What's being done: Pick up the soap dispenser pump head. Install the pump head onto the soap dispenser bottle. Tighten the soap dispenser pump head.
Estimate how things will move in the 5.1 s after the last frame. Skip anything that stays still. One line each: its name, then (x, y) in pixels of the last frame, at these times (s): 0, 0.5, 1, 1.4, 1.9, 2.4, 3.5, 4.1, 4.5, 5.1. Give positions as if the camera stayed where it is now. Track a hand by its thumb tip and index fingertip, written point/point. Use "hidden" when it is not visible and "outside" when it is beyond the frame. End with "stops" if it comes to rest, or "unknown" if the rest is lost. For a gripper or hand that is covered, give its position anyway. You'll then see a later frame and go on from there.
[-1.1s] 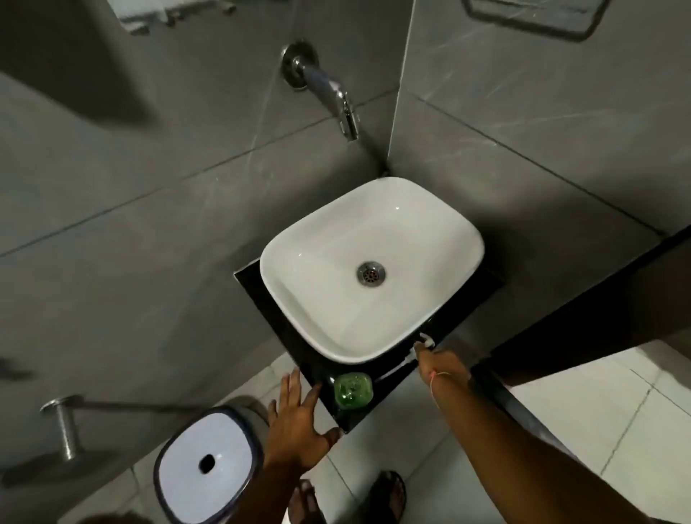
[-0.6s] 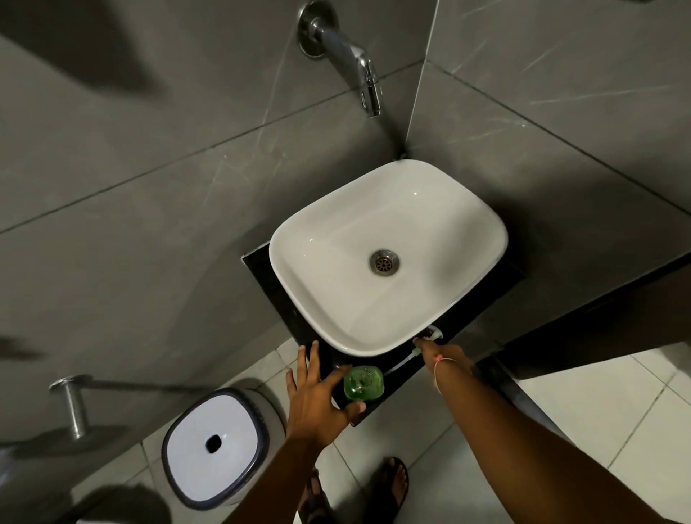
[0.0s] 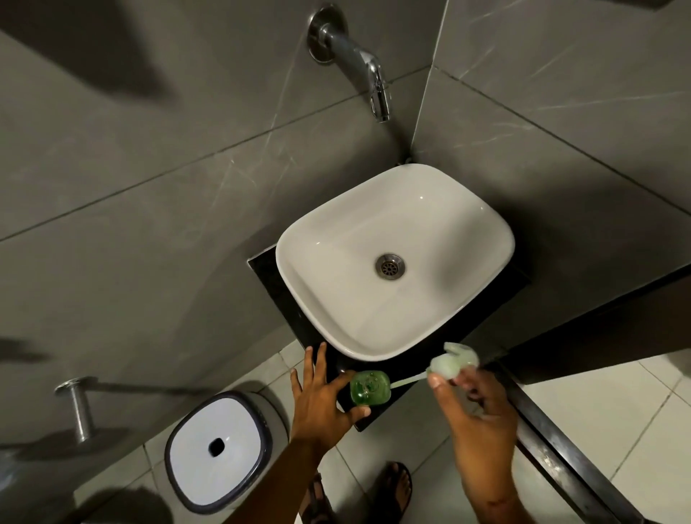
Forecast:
white soap dispenser pump head: (451, 362) (386, 371) (368, 381) (367, 380) (368, 383) (369, 379) (371, 378) stops
right hand: (435, 383)/(446, 374) (376, 384)/(387, 369) (367, 400)/(377, 375) (364, 392)/(370, 370) (363, 395)/(375, 391) (357, 399)/(371, 371) (369, 394)/(366, 373) (365, 391)/(377, 379) (360, 396)/(379, 383) (374, 392)/(379, 377)

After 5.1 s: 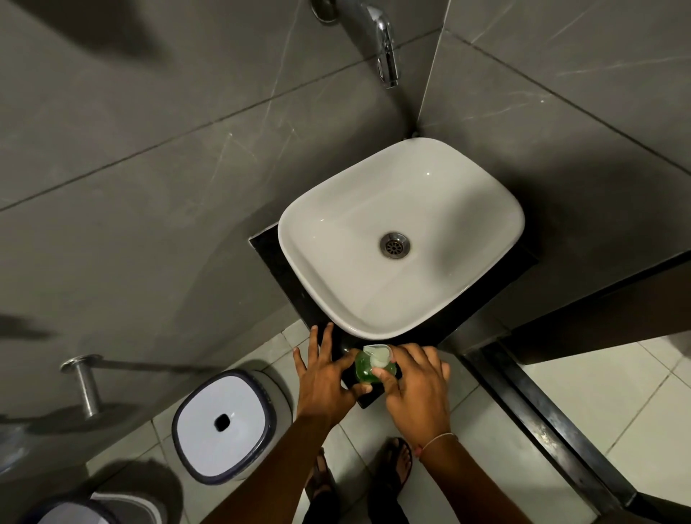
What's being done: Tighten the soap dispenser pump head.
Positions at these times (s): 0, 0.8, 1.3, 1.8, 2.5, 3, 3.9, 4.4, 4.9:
right hand: (379, 370)/(384, 355) (364, 374)/(380, 352) (366, 372)/(378, 353) (369, 373)/(381, 362) (366, 375)/(374, 348) (366, 373)/(389, 376) (362, 372)/(382, 363) (361, 372)/(381, 364) (385, 362)/(383, 350)

